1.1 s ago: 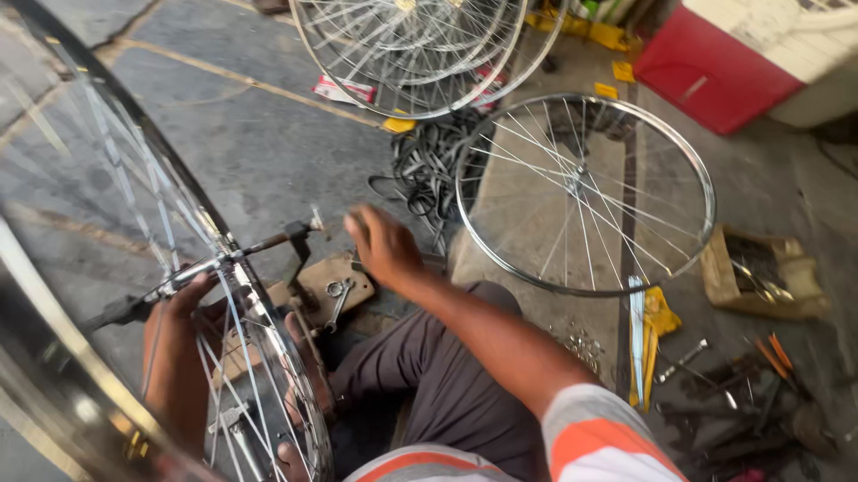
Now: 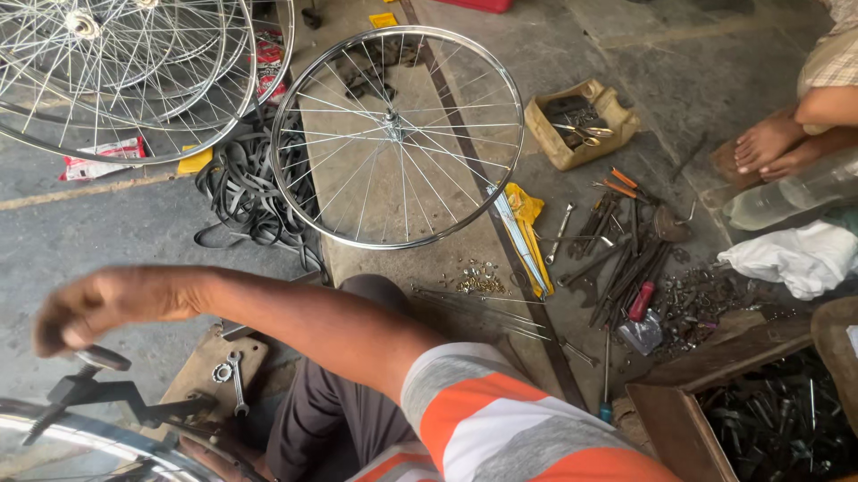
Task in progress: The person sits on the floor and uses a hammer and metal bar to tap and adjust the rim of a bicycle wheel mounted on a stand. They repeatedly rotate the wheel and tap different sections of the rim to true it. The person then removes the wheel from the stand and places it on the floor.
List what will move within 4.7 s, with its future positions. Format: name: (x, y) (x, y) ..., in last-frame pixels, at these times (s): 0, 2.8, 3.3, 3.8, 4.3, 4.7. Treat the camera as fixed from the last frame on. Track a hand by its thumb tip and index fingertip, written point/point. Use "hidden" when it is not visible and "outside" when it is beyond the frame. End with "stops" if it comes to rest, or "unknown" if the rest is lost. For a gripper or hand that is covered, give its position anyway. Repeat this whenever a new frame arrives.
chrome spoked bicycle wheel: (80, 453) (438, 139) stops
chrome spoked bicycle wheel: (395, 134) (382, 132) (366, 116) (210, 84) outside outside
metal truing stand with wooden base: (181, 415) (111, 460) (111, 460) (111, 460) outside outside
left hand: (80, 404)/(32, 417) (111, 200)/(208, 162) outside outside outside outside
right hand: (53, 346)/(28, 342) (508, 141)/(547, 145) (488, 146)/(489, 135) (471, 131)/(527, 81) unknown

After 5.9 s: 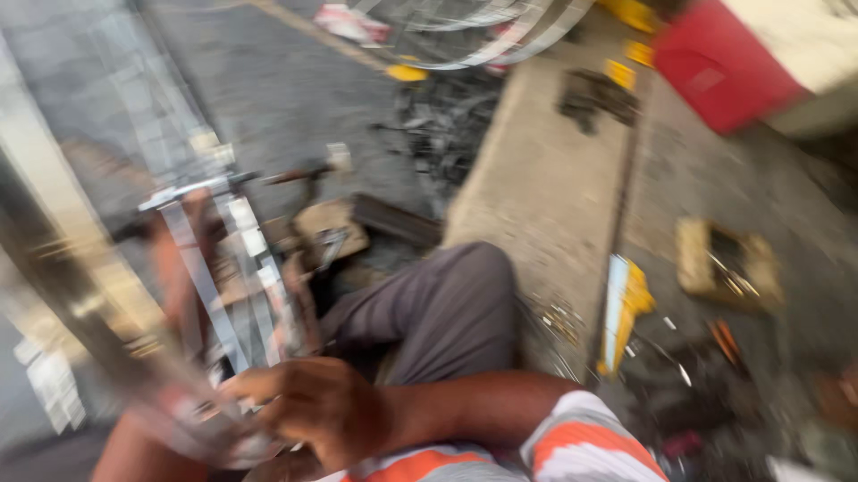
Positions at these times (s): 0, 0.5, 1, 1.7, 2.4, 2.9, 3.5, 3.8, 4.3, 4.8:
chrome spoked bicycle wheel: (168, 208) (205, 204) (190, 231) (174, 258) (172, 264) (168, 259) (185, 246) (183, 239) (149, 266) (152, 261)
metal truing stand with wooden base: (295, 248) (295, 248) (290, 248) (259, 260) (260, 263) (260, 260) (278, 252) (279, 248) (270, 251) (271, 250)
left hand: (216, 226)/(206, 223) (206, 200)/(200, 201) (208, 202)/(205, 200) (257, 320)/(249, 320) (264, 341)/(262, 318) (263, 298)/(251, 274) (244, 256)/(194, 231) (219, 208)/(196, 216) (202, 203)/(214, 212) (199, 201)/(213, 208)
right hand: (258, 449)/(270, 414) (265, 186)/(256, 162) (276, 192)/(266, 179) (278, 193)/(272, 186) (284, 188)/(267, 183) (282, 186)/(266, 182) (282, 187)/(270, 181) (279, 191)/(268, 184) (273, 194)/(267, 182) (268, 196)/(262, 181)

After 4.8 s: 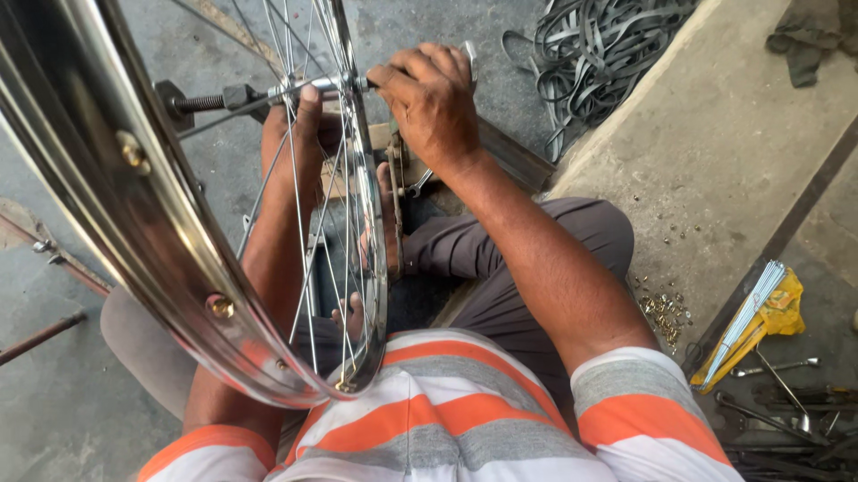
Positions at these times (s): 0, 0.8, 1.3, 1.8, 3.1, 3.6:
chrome spoked bicycle wheel: (261, 141) (295, 129) (293, 125) (300, 109) (335, 73) (320, 78)
metal truing stand with wooden base: (369, 154) (393, 155) (401, 156) (401, 147) (318, 168) (303, 176)
left hand: (309, 86)/(322, 98) (312, 114)/(333, 127) (313, 106)/(338, 117) (308, 95)/(332, 104) (321, 84)/(323, 106) (316, 90)/(317, 100)
right hand: (376, 94)/(374, 75) (402, 72)/(391, 56) (402, 80)/(380, 33) (453, 46)/(461, 37) (443, 31)/(444, 43) (436, 13)/(445, 32)

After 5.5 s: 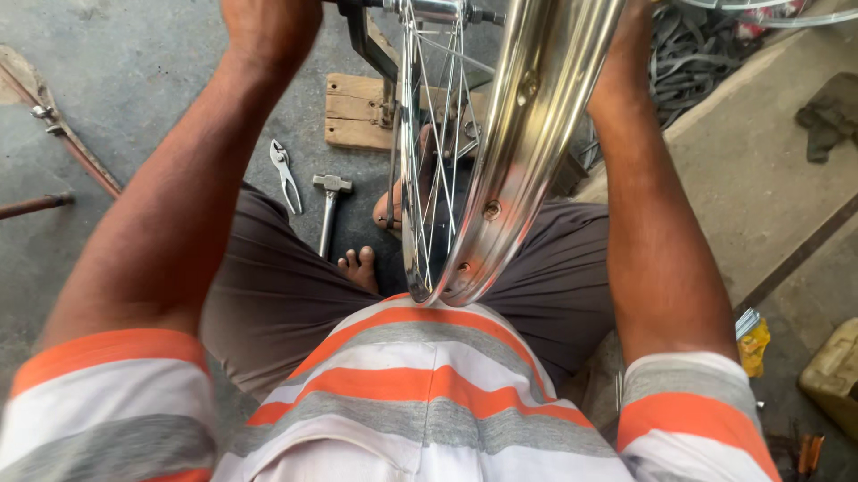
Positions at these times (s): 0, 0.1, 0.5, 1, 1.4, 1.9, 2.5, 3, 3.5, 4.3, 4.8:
chrome spoked bicycle wheel: (489, 94) (489, 94) (489, 94) (489, 94) (489, 94) (489, 94) (481, 22) (465, 22) (475, 21) (465, 24) (460, 28)
metal truing stand with wooden base: (402, 114) (394, 114) (398, 122) (400, 119) (402, 119) (400, 113) (400, 136) (400, 136) (410, 141) (402, 143) (399, 143)
right hand: (613, 5)/(588, 12) (620, 9)/(603, 11) (451, 214)/(451, 212) (441, 239)/(447, 223) (442, 235)/(450, 231) (432, 227)/(435, 217) (493, 42)/outside (441, 207)/(444, 175) (480, 36)/(485, 25) (477, 33)/(480, 20) (469, 30)/(481, 21)

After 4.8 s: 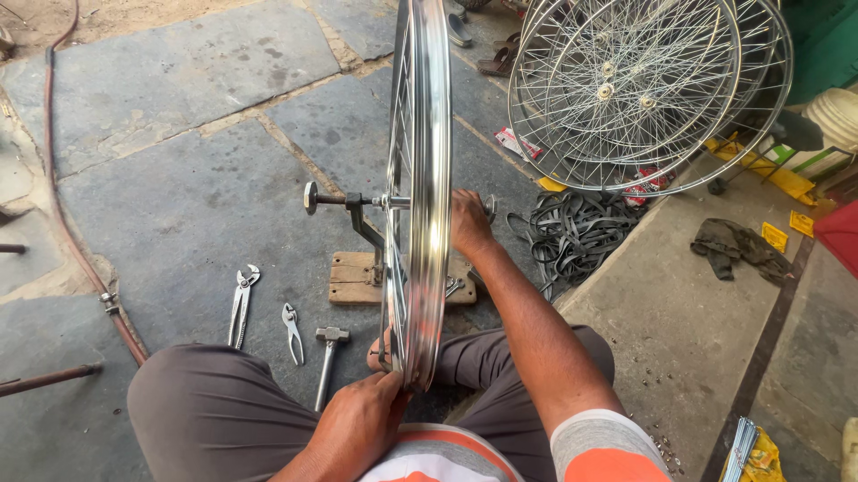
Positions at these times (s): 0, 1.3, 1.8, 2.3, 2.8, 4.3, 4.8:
chrome spoked bicycle wheel: (418, 202) (424, 204) (422, 208) (422, 201) (420, 201) (418, 199) (410, 168)
metal truing stand with wooden base: (386, 277) (391, 281) (389, 283) (388, 283) (388, 283) (384, 280) (414, 272)
left hand: (406, 398)/(397, 393) (415, 338)/(410, 333) (417, 341)/(410, 337) (396, 405)/(391, 382) (402, 400)/(396, 393) (434, 336)/(412, 301) (414, 275)/(394, 257)
right hand: (429, 207)/(436, 202) (432, 208)/(435, 205) (429, 211)/(434, 205) (426, 213)/(431, 204) (424, 214)/(432, 206) (434, 204)/(433, 194) (444, 182)/(457, 172)

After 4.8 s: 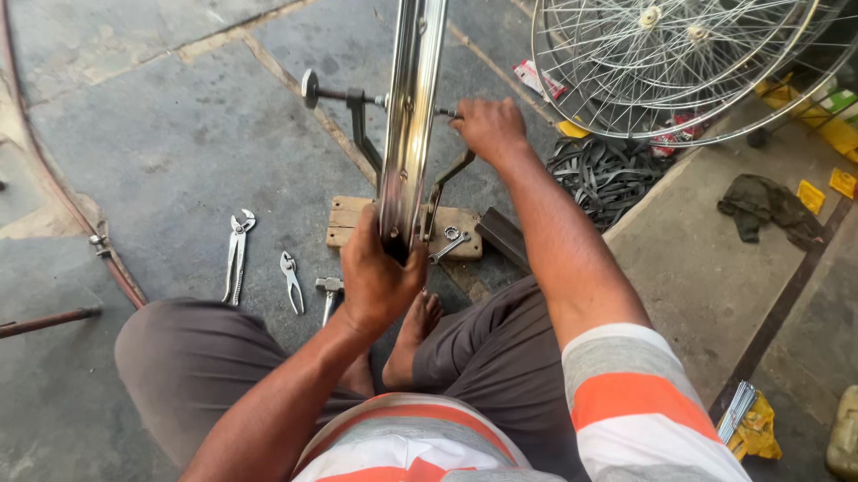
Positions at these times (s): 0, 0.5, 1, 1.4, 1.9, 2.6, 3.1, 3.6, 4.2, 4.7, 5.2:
chrome spoked bicycle wheel: (413, 107) (460, 66) (444, 73) (417, 73) (454, 95) (462, 105) (464, 121) (451, 122) (460, 117) (457, 99) (458, 95)
metal truing stand with wooden base: (416, 225) (392, 241) (343, 216) (329, 215) (328, 209) (337, 193) (368, 194) (319, 195) stops
left hand: (414, 237)/(391, 217) (386, 123)/(376, 105) (326, 37)/(299, 28) (278, 0)/outside (322, 43)/(292, 30) (313, 14)/(305, 14) (304, 30)/(304, 22) (311, 32)/(293, 32) (314, 20)/(296, 17) (327, 10)/(316, 28) (311, 17)/(314, 23)
right hand: (451, 125)/(467, 113) (484, 112)/(500, 118) (451, 158)/(466, 158) (420, 158)/(436, 157) (476, 151)/(487, 161) (623, 104)/(641, 102) (622, 127)/(625, 118) (619, 137)/(635, 130) (625, 143)/(634, 135) (622, 108)/(621, 126) (624, 113)/(629, 135)

